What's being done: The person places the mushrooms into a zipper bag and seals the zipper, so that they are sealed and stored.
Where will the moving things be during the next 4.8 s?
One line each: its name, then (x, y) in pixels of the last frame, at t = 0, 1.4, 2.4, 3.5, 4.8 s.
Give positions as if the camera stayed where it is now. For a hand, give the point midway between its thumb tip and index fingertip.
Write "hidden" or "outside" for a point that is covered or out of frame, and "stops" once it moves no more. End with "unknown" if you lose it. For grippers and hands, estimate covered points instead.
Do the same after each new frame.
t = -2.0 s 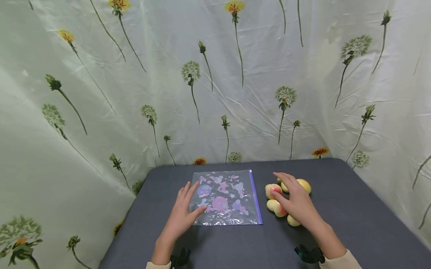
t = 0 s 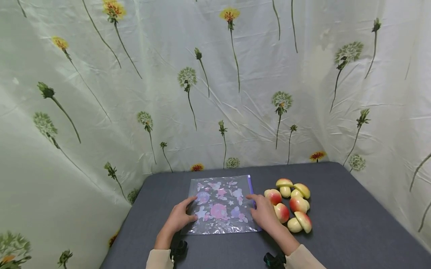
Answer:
left hand: (195, 209) (193, 209) (217, 188) (244, 185) (239, 191)
right hand: (247, 204) (250, 197) (246, 192) (244, 193) (243, 195)

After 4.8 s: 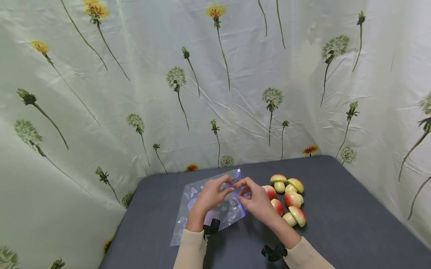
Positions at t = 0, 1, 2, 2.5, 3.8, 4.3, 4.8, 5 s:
red-capped toy mushroom: (277, 207) (277, 207) (277, 207) (270, 210) (262, 214) (262, 210) (262, 203) (262, 201)
left hand: (233, 189) (229, 189) (229, 190) (229, 191) (226, 188) (226, 186) stops
right hand: (236, 194) (250, 188) (261, 200) (263, 209) (261, 217) (261, 212) (257, 203) (257, 201)

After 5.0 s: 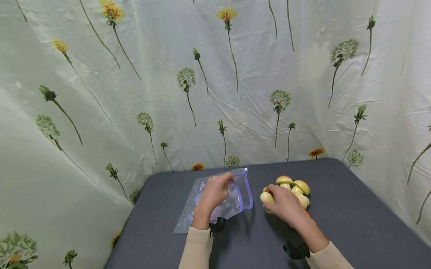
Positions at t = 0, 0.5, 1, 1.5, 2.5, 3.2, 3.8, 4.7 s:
red-capped toy mushroom: (270, 200) (270, 195) (268, 190) (264, 185) (248, 186) (245, 188) (243, 189) (210, 212)
right hand: (263, 201) (263, 195) (261, 187) (258, 183) (242, 183) (239, 186) (238, 187) (250, 183)

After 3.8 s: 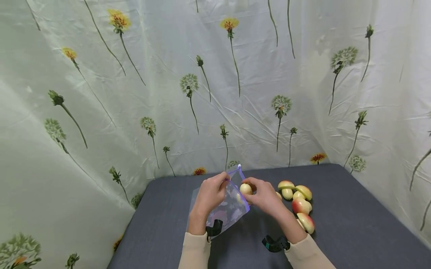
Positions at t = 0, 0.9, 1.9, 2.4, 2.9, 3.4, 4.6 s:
red-capped toy mushroom: (245, 193) (212, 215) stops
red-capped toy mushroom: (279, 197) (279, 197) (279, 197) (279, 197) (272, 203) stops
right hand: (240, 191) (252, 187) (265, 191) (265, 195) (266, 199) (266, 200) (265, 204)

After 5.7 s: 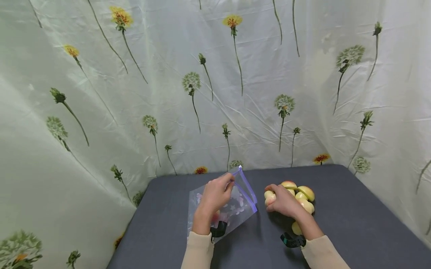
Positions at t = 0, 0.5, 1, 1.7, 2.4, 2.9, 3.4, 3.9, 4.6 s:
red-capped toy mushroom: (271, 198) (274, 195) (277, 192) (273, 187) (264, 190) (257, 192) (254, 194) stops
right hand: (265, 202) (267, 197) (270, 192) (267, 187) (257, 189) (252, 191) (248, 193) (247, 195) (246, 195)

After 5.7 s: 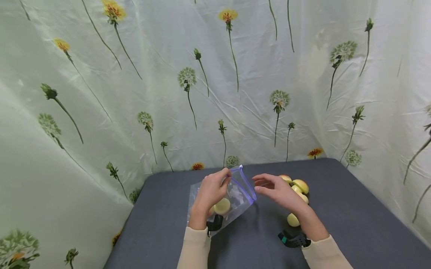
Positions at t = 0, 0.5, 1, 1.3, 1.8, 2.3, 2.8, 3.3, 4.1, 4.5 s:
right hand: (252, 186) (265, 188) (274, 196) (278, 204) (283, 215) (288, 221) (290, 226) (291, 226) (286, 222) (285, 220)

